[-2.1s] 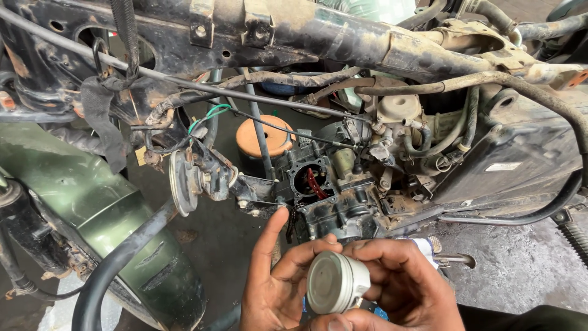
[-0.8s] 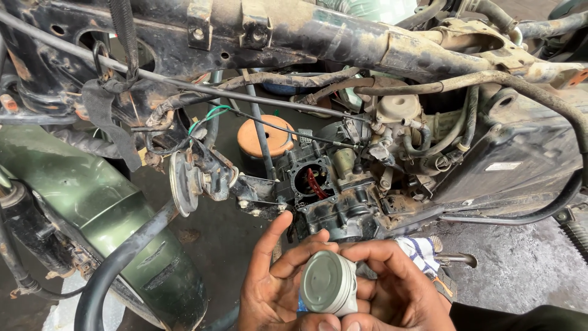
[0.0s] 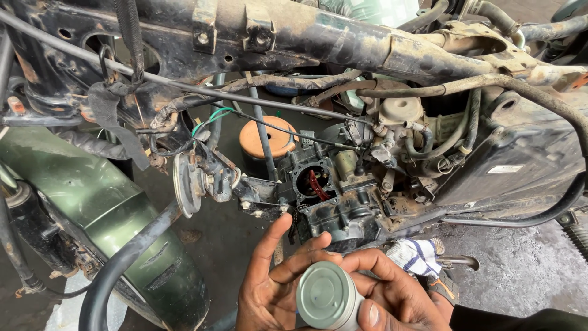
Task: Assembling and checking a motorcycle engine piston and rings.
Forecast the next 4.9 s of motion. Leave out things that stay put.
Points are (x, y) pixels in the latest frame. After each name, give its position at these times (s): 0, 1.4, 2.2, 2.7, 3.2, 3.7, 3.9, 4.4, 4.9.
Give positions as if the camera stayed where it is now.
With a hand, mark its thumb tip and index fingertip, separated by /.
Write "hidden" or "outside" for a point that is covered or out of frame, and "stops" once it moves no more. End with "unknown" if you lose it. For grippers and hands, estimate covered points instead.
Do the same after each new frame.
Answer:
silver engine piston: (329, 297) (324, 296) (327, 296) (331, 299) (329, 301) (331, 304) (308, 282) (293, 255) (310, 259)
left hand: (315, 315)/(287, 219) (315, 310)/(281, 216) (319, 305)/(279, 215) (314, 312)/(288, 218) (317, 310)/(291, 219) (322, 312)/(293, 219) (325, 315)/(323, 226) (310, 265)/(305, 233) (285, 227)/(320, 239)
right hand: (368, 296)/(336, 266) (348, 317)/(343, 268) (361, 309)/(344, 272) (365, 311)/(346, 271) (365, 311)/(336, 270) (372, 313)/(339, 276) (344, 288)/(317, 265) outside (334, 287)/(350, 275)

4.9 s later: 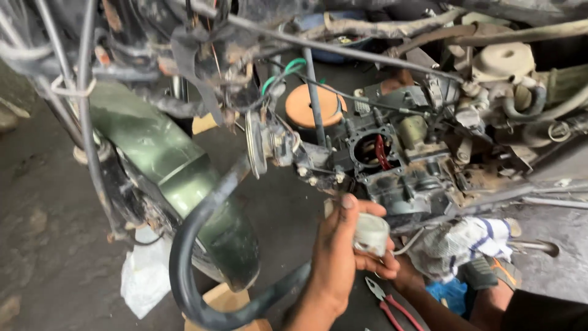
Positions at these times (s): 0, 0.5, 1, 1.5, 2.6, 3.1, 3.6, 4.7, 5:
silver engine piston: (369, 234) (377, 237) (375, 237) (373, 236) (378, 244) stops
left hand: (344, 198)/(379, 214) (357, 200)/(386, 219) (362, 202)/(385, 220) (359, 201)/(382, 218) (367, 209)/(388, 226) stops
right hand: (378, 265)/(396, 255) (371, 237)/(393, 228) (379, 253)/(397, 248) (387, 263)/(394, 268) (388, 256)/(395, 255) (374, 253)/(383, 248) (388, 248)/(389, 245) (372, 256)/(377, 245) (375, 256)/(376, 246)

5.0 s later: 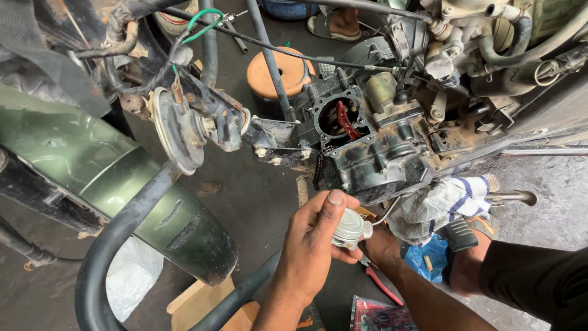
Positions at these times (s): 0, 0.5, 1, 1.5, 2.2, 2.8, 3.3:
silver engine piston: (347, 228) (341, 231) (338, 227) (340, 227) (326, 221) (353, 238) (360, 241)
thin metal piston ring: hidden hidden hidden hidden hidden (354, 187) (376, 192)
left hand: (332, 193)/(358, 208) (325, 194)/(352, 213) (322, 190)/(349, 208) (320, 189)/(351, 206) (341, 227)/(328, 188) (379, 252)/(327, 171) (379, 254)/(350, 182)
right hand: (356, 233)/(357, 223) (369, 221)/(368, 217) (354, 237)/(357, 226) (359, 238)/(361, 223) (388, 225)/(382, 214) (413, 218)/(413, 210) (421, 228)/(422, 213)

